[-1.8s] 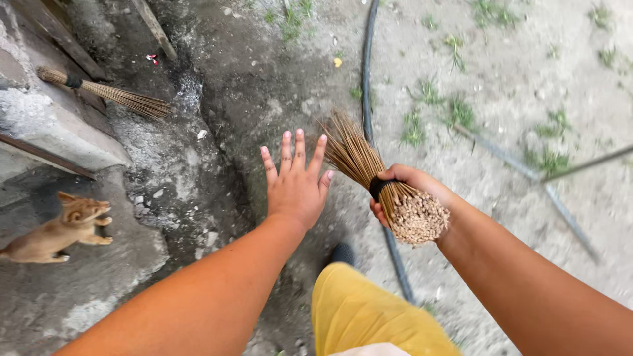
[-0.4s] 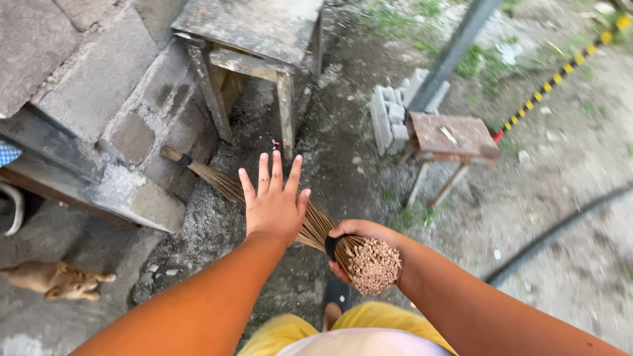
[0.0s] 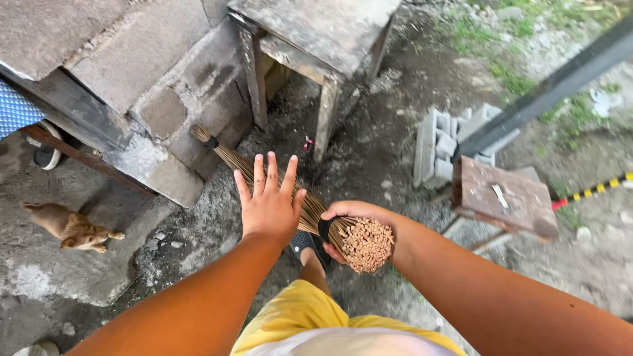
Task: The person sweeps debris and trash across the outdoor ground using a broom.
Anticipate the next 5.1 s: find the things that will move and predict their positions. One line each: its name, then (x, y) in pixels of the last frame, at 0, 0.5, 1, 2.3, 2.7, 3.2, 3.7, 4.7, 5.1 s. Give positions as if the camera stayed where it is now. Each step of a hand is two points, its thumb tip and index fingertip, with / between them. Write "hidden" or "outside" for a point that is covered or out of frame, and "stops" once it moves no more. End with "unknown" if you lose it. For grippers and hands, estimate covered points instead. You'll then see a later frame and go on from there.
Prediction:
stick broom with black band: (326, 228) (297, 133) (288, 109) (295, 127) (302, 120) (272, 153) (234, 203) (150, 292) (141, 305)
twisted red and white wrapper: (308, 143) (308, 143) (308, 143) (308, 143) (284, 169) (239, 220) (238, 231) outside outside
left hand: (303, 190)/(293, 155) (253, 122)/(233, 96) (247, 104)/(224, 86) (257, 134)/(234, 131) (252, 146)/(227, 146) (245, 169)/(222, 172) (207, 223)/(179, 223) (147, 338)/(113, 350) outside
right hand: (326, 215)/(324, 232) (292, 122)/(295, 139) (280, 105)/(287, 112) (294, 134)/(304, 135) (303, 120)/(311, 122) (272, 155)/(285, 154) (227, 212)/(234, 216) (144, 283)/(158, 294) (122, 310)/(123, 319)

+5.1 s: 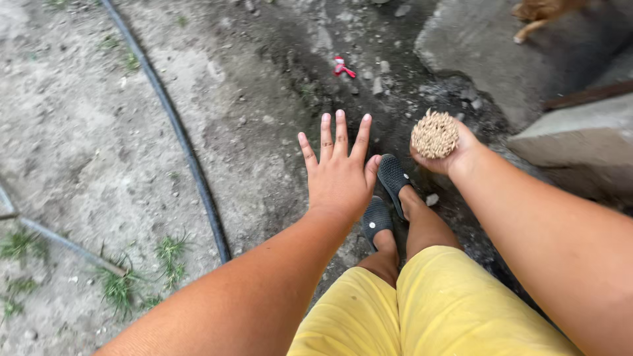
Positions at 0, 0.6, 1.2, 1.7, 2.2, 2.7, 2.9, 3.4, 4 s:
stick broom with black band: (434, 136) (406, 54) outside outside outside outside outside outside outside
twisted red and white wrapper: (342, 67) (342, 67) outside outside outside outside outside stops
left hand: (377, 156)/(366, 115) (299, 52)/(276, 9) (234, 0)/outside outside outside outside outside outside outside
right hand: (436, 114)/(426, 117) (413, 37)/(406, 50) outside outside outside outside outside outside outside

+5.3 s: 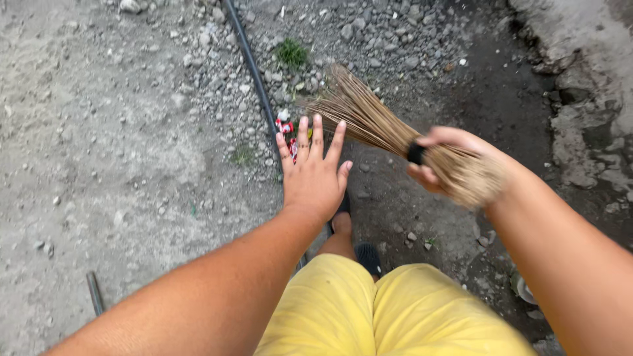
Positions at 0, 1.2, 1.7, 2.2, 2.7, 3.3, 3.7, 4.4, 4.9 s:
stick broom with black band: (415, 150) (494, 87) (556, 56) (610, 20) outside outside outside outside outside
left hand: (348, 163)/(342, 121) (417, 64)/(411, 19) (546, 15)/outside outside outside outside outside outside outside
right hand: (425, 144)/(416, 155) (508, 80)/(493, 101) (557, 43)/(553, 59) (601, 4)/(594, 20) outside outside outside outside outside

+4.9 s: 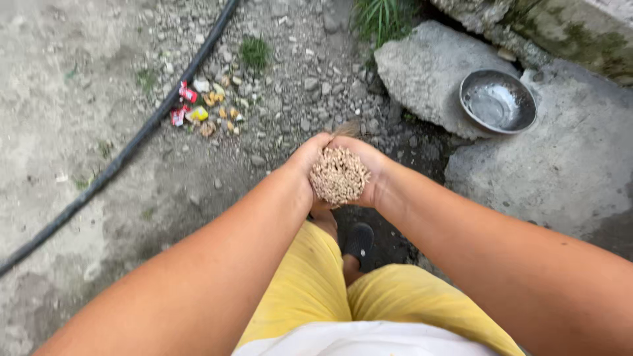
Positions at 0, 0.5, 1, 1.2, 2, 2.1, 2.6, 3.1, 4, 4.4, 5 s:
stick broom with black band: (340, 170) (312, 127) (293, 92) (285, 54) outside outside outside (304, 2) (309, 38) (303, 38) (317, 106)
left hand: (339, 140)/(358, 156) (308, 101)/(331, 115) (278, 62)/(301, 79) (275, 26)/(298, 40) outside outside outside outside (278, 14)/(300, 9) (282, 20)/(303, 18) (298, 84)/(320, 73)
right hand: (325, 143)/(315, 156) (303, 104)/(293, 118) (283, 78)/(277, 91) (267, 28)/(265, 39) outside outside outside (296, 7)/(307, 23) (295, 49)/(302, 60) (295, 45)/(304, 59) (305, 114)/(311, 127)

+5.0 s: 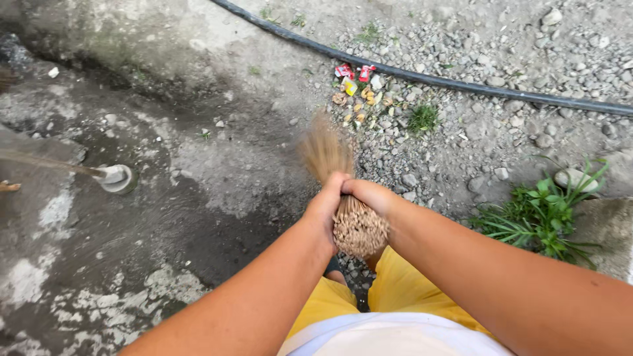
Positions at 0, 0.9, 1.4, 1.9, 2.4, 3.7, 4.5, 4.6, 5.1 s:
stick broom with black band: (345, 194) (365, 167) (385, 129) (417, 126) (464, 95) (352, 75) (304, 25) (316, 32) (334, 39)
crumpled red and white packet: (344, 71) (344, 71) (344, 71) (344, 71) (344, 71) (344, 71) (344, 71) (344, 71) (372, 63)
yellow wrapper: (349, 86) (349, 86) (349, 86) (349, 86) (349, 86) (349, 86) (349, 86) (349, 86) (395, 76)
small white scrap: (377, 82) (377, 82) (377, 82) (377, 82) (377, 82) (377, 82) (377, 82) (377, 82) (447, 63)
left hand: (350, 173)/(370, 189) (369, 139)/(380, 157) (390, 96)/(405, 111) (426, 105)/(435, 124) (479, 78)/(488, 91) (360, 50)/(368, 65) (314, 5)/(320, 23) (328, 2)/(333, 19) (348, 13)/(355, 28)
right hand: (341, 185)/(331, 193) (359, 154)/(350, 165) (384, 116)/(374, 129) (412, 123)/(396, 138) (459, 102)/(441, 112) (350, 66)/(337, 81) (306, 14)/(294, 24) (315, 15)/(301, 22) (335, 31)/(324, 37)

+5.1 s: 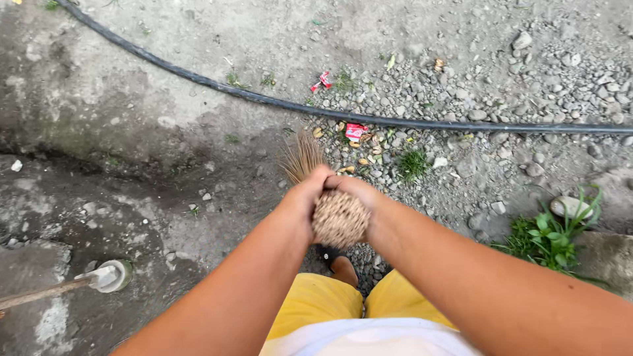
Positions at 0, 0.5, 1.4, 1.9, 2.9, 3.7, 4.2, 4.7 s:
stick broom with black band: (326, 194) (404, 206) (399, 189) (389, 160) (312, 97) (377, 163) (413, 186) (419, 171)
crumpled red and white packet: (355, 132) (423, 98) stops
yellow wrapper: (383, 147) (468, 148) (463, 164) stops
small white scrap: (439, 162) (446, 179) (446, 179) (446, 179) (446, 179) (446, 179) (446, 179) hidden
left hand: (337, 169)/(346, 182) (414, 185)/(427, 203) (395, 198)/(414, 215) (386, 147)/(407, 170) (241, 130)/(192, 73) (306, 158)/(278, 107) (343, 169)/(328, 125) (366, 167)/(352, 122)
right hand: (325, 180)/(316, 190) (401, 195)/(387, 206) (389, 203)/(384, 200) (377, 163)/(368, 171) (297, 97)/(303, 110) (373, 148)/(373, 168) (410, 203)/(413, 209) (416, 197)/(417, 195)

